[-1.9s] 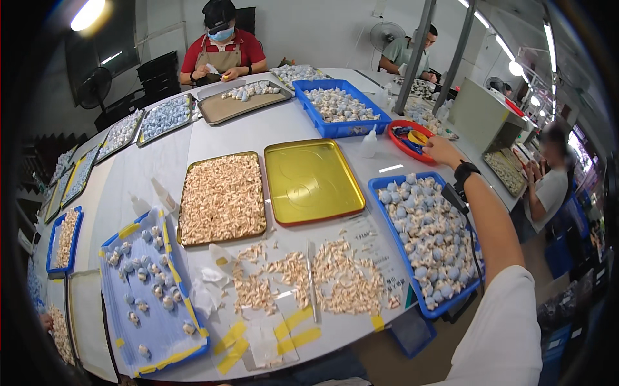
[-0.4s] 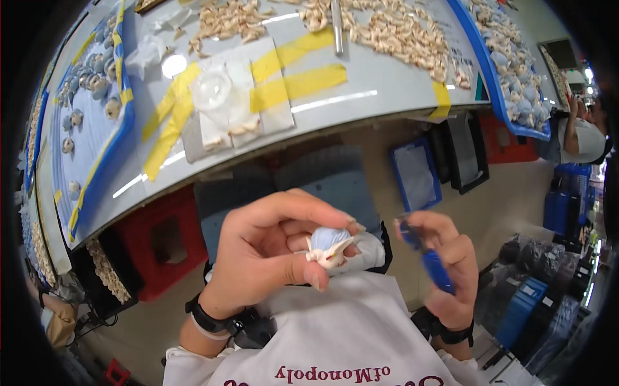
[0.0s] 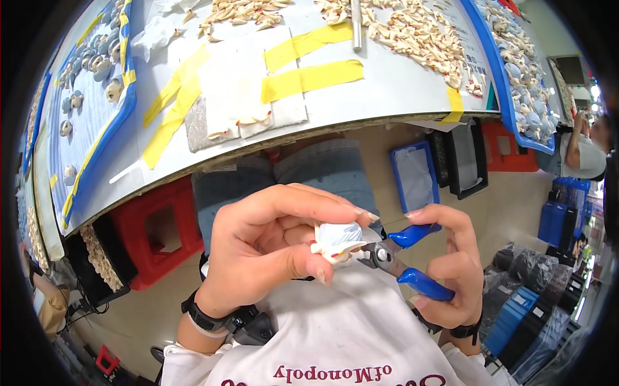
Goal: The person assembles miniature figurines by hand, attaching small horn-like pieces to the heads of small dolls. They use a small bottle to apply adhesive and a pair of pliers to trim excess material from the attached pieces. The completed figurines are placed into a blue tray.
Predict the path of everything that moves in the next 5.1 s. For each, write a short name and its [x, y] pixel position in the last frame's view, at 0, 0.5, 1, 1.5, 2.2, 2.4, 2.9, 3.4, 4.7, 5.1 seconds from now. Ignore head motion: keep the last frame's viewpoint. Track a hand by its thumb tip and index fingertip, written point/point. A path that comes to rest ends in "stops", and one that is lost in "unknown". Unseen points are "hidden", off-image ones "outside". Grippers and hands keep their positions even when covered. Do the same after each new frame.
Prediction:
blue-handled cutting pliers: [399, 261] [394, 263] [396, 257] [394, 254] [390, 267] [392, 269] [397, 267] [397, 274] [391, 250] [398, 250]
small blue-haired doll figurine: [339, 241] [338, 243] [342, 251] [340, 243] [342, 256] [342, 259] [341, 252] [346, 262] [339, 235] [334, 242]
small cream horn-like piece: [352, 246] [355, 251] [362, 254] [361, 247] [363, 255] [364, 257] [359, 260] [363, 267] [358, 242] [351, 247]
left hand: [330, 266]/[343, 208] [346, 277]/[344, 220] [350, 281]/[347, 228] [356, 272]/[339, 219] [359, 265]/[352, 232] [359, 271]/[355, 234] [343, 259]/[340, 228] [359, 272]/[344, 235] [365, 261]/[344, 214] [353, 261]/[342, 224]
right hand: [410, 295]/[428, 279] [410, 282]/[428, 275] [391, 257]/[386, 218] [402, 246]/[393, 214] [384, 269]/[373, 234] [383, 279]/[371, 241] [404, 252]/[393, 228] [409, 252]/[399, 238] [390, 247]/[388, 208] [391, 253]/[391, 208]

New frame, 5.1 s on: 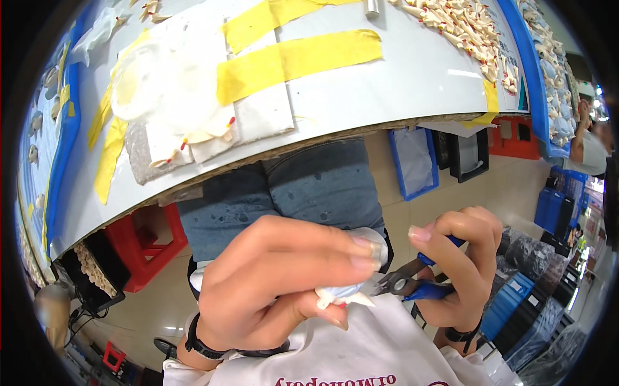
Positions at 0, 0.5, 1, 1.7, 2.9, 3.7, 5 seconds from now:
blue-handled cutting pliers: [411, 281] [397, 289] [385, 296] [379, 302] [391, 289] [387, 283] [401, 281]
small blue-haired doll figurine: [339, 293] [330, 299] [333, 305] [324, 324] [324, 302] [324, 280] [327, 275]
small cream horn-like piece: [360, 299] [354, 299] [346, 305] [343, 326] [348, 300] [343, 288] [352, 276]
left hand: [362, 316]/[349, 269] [358, 308]/[347, 275] [345, 305]/[338, 277] [310, 276]/[337, 291] [339, 293]/[330, 277] [338, 296]/[323, 256] [343, 308]/[326, 251]
right hand: [402, 279]/[406, 233] [415, 266]/[398, 245] [395, 290]/[386, 251] [367, 292]/[358, 269] [405, 265]/[391, 250] [402, 274]/[392, 241] [401, 281]/[399, 224]

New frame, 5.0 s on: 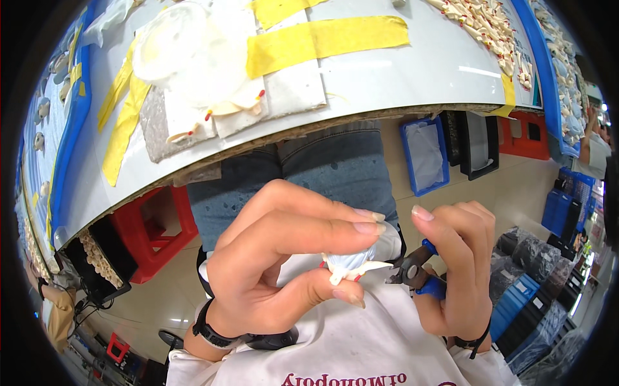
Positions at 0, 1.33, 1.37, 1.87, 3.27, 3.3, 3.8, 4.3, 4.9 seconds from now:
blue-handled cutting pliers: [419, 273] [418, 277] [418, 277] [423, 280] [405, 255] [405, 256] [399, 267] [400, 282] [404, 268]
small blue-haired doll figurine: [348, 264] [358, 276] [360, 275] [365, 279] [350, 239] [350, 241] [347, 253] [349, 265] [346, 254]
small cream horn-like piece: [374, 265] [378, 285] [379, 284] [385, 294] [374, 248] [375, 249] [367, 261] [371, 274] [367, 264]
left hand: [364, 299]/[348, 239] [371, 291]/[372, 259] [371, 293]/[372, 259] [381, 312]/[376, 257] [375, 266]/[348, 217] [375, 265]/[347, 216] [366, 283]/[354, 230] [362, 298]/[360, 246] [372, 294]/[358, 228]
right hand: [417, 274]/[419, 213] [443, 285]/[430, 231] [444, 286]/[431, 230] [430, 286]/[433, 233] [418, 254]/[416, 225] [415, 253]/[414, 224] [404, 279]/[384, 247] [410, 308]/[368, 272] [426, 270]/[412, 220]

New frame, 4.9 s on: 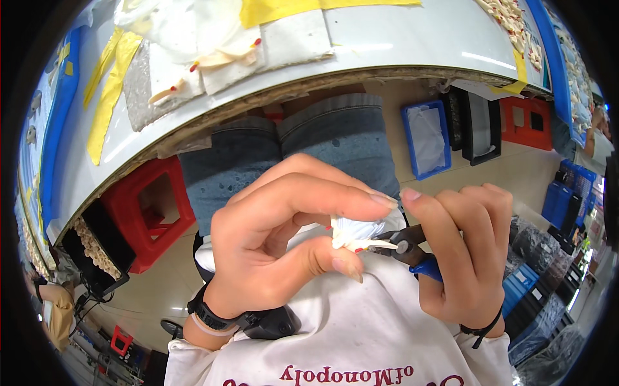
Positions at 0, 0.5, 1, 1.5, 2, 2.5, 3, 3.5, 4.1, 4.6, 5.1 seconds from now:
blue-handled cutting pliers: [414, 250] [418, 249] [422, 272] [391, 253] [369, 302] [363, 328] [365, 342] [422, 291] [401, 274] [437, 258] [463, 239]
small blue-haired doll figurine: [354, 233] [353, 235] [370, 278] [343, 236] [320, 291] [318, 324] [318, 341] [290, 278] [353, 244] [339, 179] [355, 151]
small cream horn-like piece: [378, 244] [382, 244] [393, 280] [364, 234] [335, 287] [332, 317] [330, 335] [403, 287] [375, 243] hidden hidden
left hand: [385, 278]/[366, 204] [378, 279]/[354, 203] [391, 324]/[390, 221] [361, 258]/[353, 237] [340, 305]/[320, 282] [329, 325]/[301, 311] [332, 339]/[302, 320] [319, 303]/[305, 256] [367, 267]/[365, 229] [380, 183]/[367, 178] [401, 154]/[387, 151]
right hand: [435, 253]/[423, 197] [441, 256]/[431, 207] [426, 264]/[415, 231] [400, 277]/[380, 242] [383, 325]/[375, 298] [383, 344]/[376, 320] [385, 352]/[377, 328] [419, 301]/[417, 270] [394, 304]/[353, 267] [427, 287]/[412, 251] [446, 269]/[440, 227]

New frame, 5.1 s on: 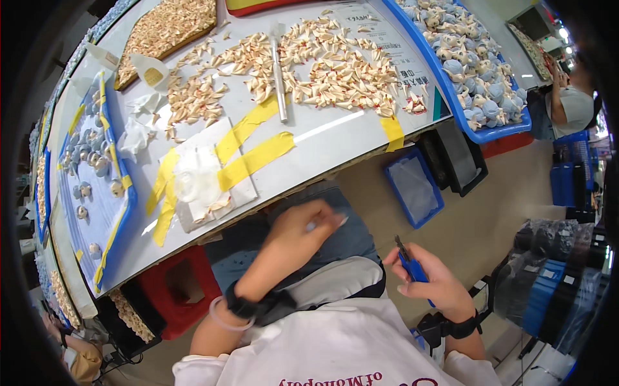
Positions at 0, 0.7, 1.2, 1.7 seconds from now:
blue-handled cutting pliers: [412, 266] [429, 259] [439, 254] [552, 74]
small blue-haired doll figurine: [310, 227] [367, 214] [382, 242] hidden
left hand: [341, 221]/[335, 221] [383, 222]/[373, 222] [412, 246]/[404, 231] [334, 255]/[319, 255]
right hand: [403, 293]/[389, 263] [412, 277]/[414, 249] [408, 255]/[423, 238] [537, 70]/[538, 69]

